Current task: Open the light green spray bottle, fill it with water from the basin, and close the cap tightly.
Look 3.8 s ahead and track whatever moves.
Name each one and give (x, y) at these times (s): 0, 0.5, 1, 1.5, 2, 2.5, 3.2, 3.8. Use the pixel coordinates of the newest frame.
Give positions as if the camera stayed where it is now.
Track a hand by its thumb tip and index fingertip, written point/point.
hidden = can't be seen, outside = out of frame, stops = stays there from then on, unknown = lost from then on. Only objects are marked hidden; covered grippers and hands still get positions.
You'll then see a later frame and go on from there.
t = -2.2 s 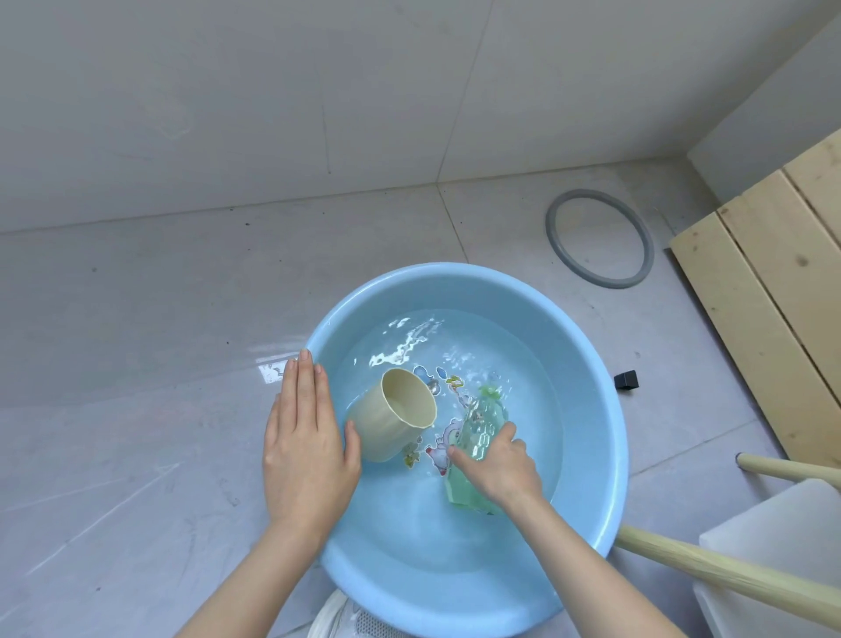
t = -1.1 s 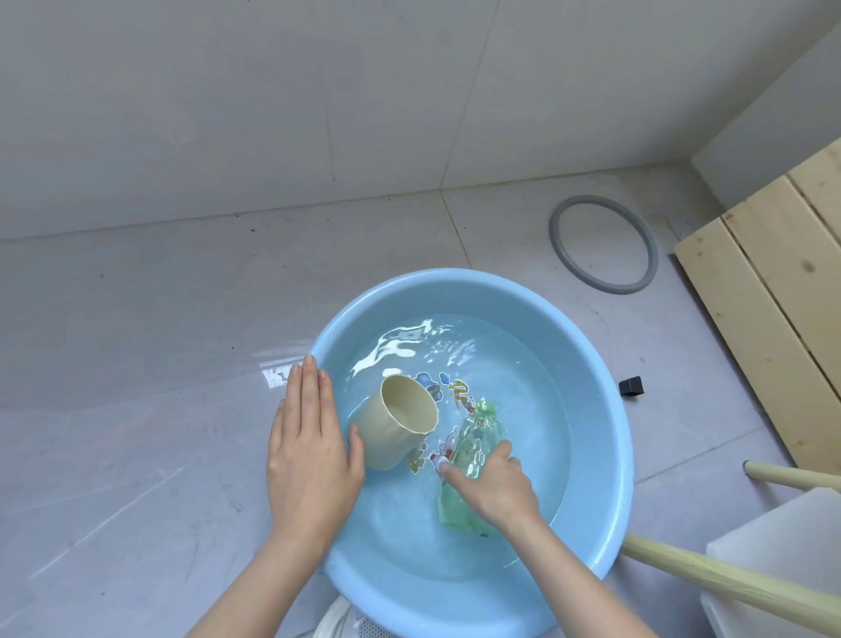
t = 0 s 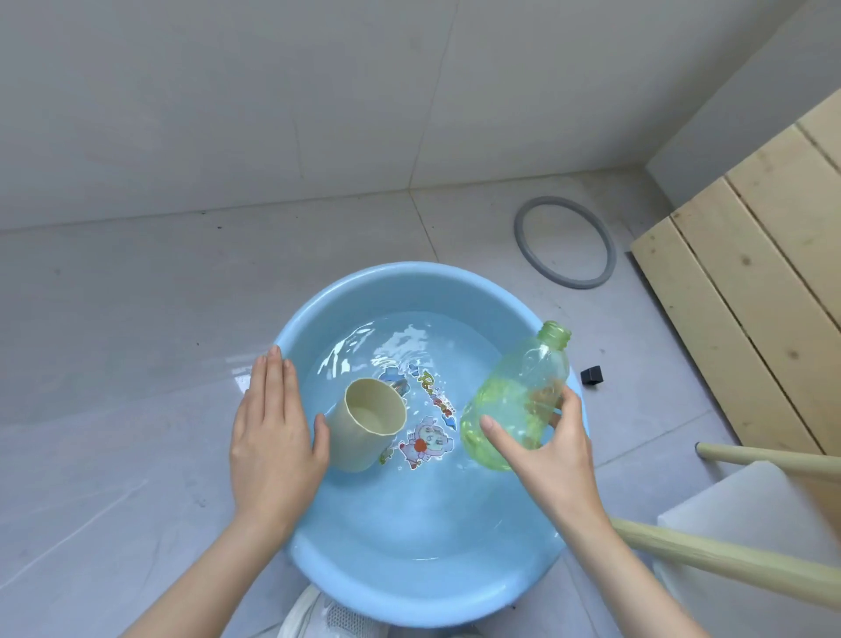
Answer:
light green plastic bottle: (515, 399) (550, 355) (459, 336) (344, 329) (249, 366) (244, 373) (266, 372) (334, 417)
cream mug with metallic handle: (364, 424) (364, 424) (364, 424) (364, 424) (364, 424) (342, 442) (419, 423) (476, 355)
left hand: (314, 415)/(279, 369) (318, 413)/(283, 370) (416, 449)/(374, 299) (384, 427)/(339, 308) (302, 437)/(242, 357) (287, 442)/(238, 366) (321, 439)/(253, 364) (365, 476)/(314, 390)
right hand: (480, 422)/(538, 377) (504, 387)/(567, 340) (406, 399)/(483, 317) (307, 404)/(350, 306) (421, 405)/(385, 358) (392, 430)/(402, 431) (446, 443)/(464, 467) (501, 393)/(510, 385)

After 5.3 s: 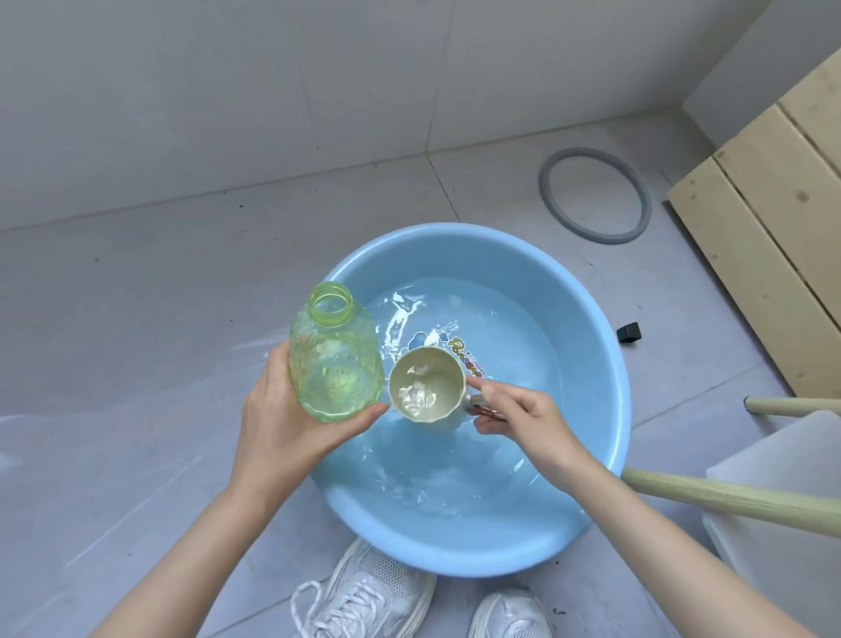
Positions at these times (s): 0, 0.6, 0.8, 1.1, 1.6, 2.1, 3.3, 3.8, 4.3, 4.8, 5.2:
light green plastic bottle: (335, 357) (362, 349) (373, 357) (386, 369) (391, 366) stops
cream mug with metallic handle: (430, 388) (470, 292) (414, 293) (315, 321) (323, 351) (346, 342) (314, 340) (322, 335) (321, 332) (316, 328) (309, 328)
left hand: (387, 411)/(321, 335) (406, 402)/(347, 328) (406, 403)/(351, 334) (404, 413)/(355, 342) stops
right hand: (484, 386)/(467, 378) (581, 300)/(575, 367) (590, 294)/(581, 350) (545, 311)/(544, 368) (552, 352)/(545, 407) (557, 341)/(584, 411) (550, 339)/(521, 365) (546, 334)/(516, 353) (545, 331)/(512, 353) (538, 329)/(517, 351) (541, 334)/(540, 357)

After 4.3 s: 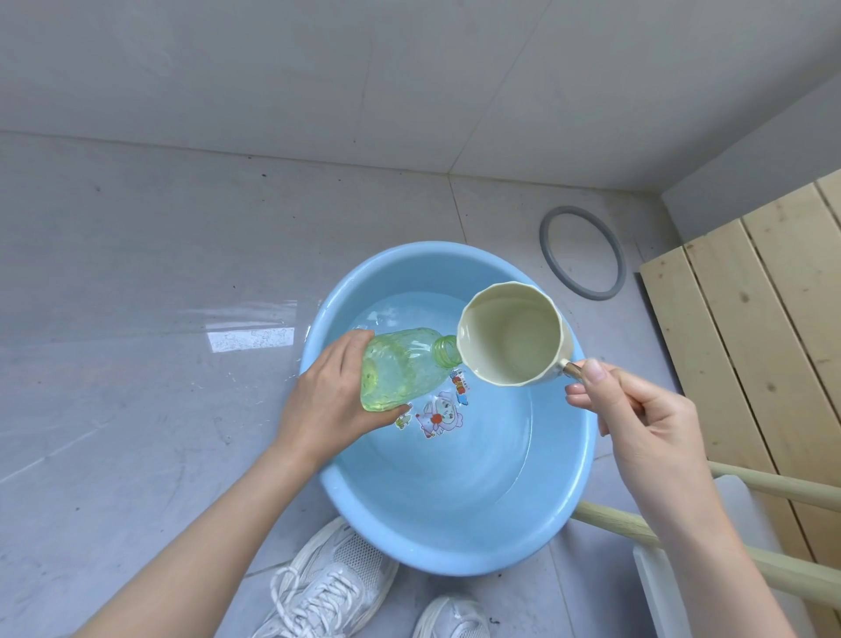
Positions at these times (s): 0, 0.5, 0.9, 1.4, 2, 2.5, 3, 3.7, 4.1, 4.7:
cream mug with metallic handle: (514, 334) (516, 331) (517, 331) (519, 329) (528, 324) stops
right hand: (590, 365)/(563, 378) (586, 363)/(565, 378) (592, 368)/(567, 386) (596, 369)/(575, 395) (614, 361)/(583, 390) (607, 359)/(583, 385) (621, 353)/(585, 376) (597, 350)/(606, 413) (595, 356)/(600, 414) (601, 355)/(589, 396)

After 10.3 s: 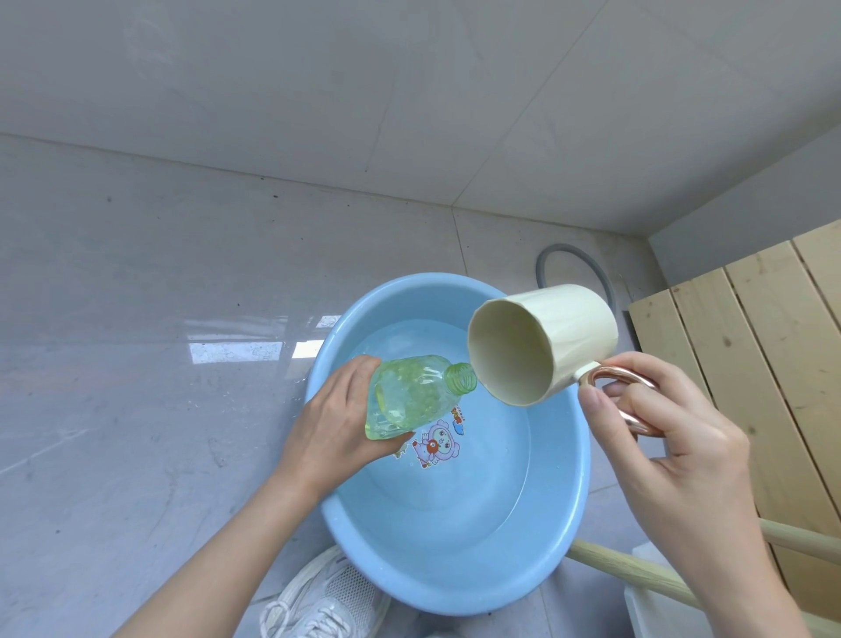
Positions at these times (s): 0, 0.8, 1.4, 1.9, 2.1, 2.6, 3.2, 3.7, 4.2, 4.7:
cream mug with metallic handle: (541, 343) (544, 342) (544, 341) (539, 337) (534, 337) (566, 325) (511, 395) (495, 394) (485, 406) (510, 404)
right hand: (595, 394)/(604, 432) (593, 394)/(612, 439) (593, 394)/(624, 448) (584, 395)/(613, 446) (577, 398)/(608, 451) (611, 367)/(613, 417) (523, 391)/(525, 420) (492, 392)/(497, 397) (490, 400)/(493, 427) (544, 404)/(551, 447)

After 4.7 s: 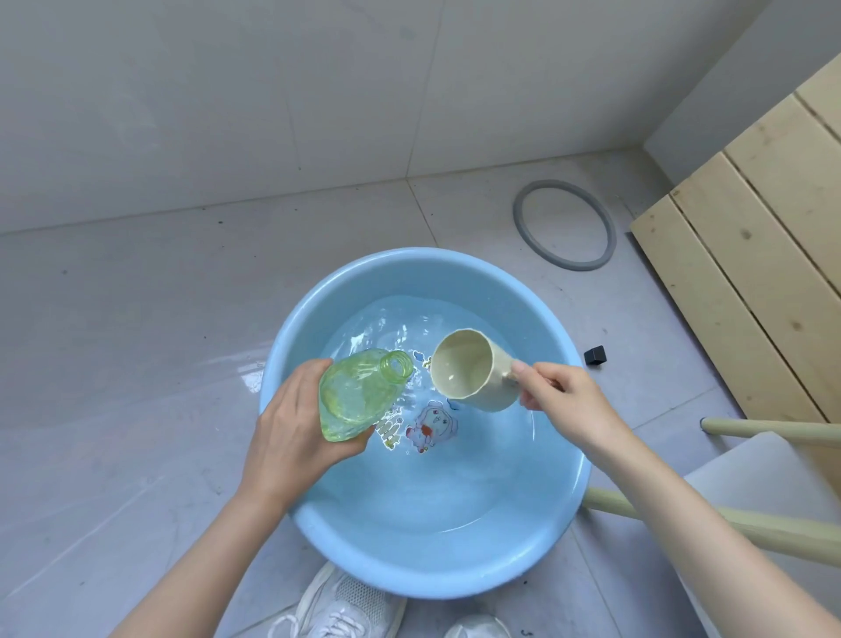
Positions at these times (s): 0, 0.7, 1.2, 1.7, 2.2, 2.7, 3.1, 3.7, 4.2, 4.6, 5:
cream mug with metallic handle: (474, 370) (485, 334) (439, 352) (435, 346) (433, 346) (433, 344) (439, 342) (433, 342) stops
right hand: (511, 360)/(526, 404) (579, 345)/(579, 409) (514, 367)/(529, 421) (505, 363)/(519, 420) (500, 371)/(507, 414) (502, 368)/(503, 404) (507, 368)/(512, 404) (502, 365)/(507, 404) stops

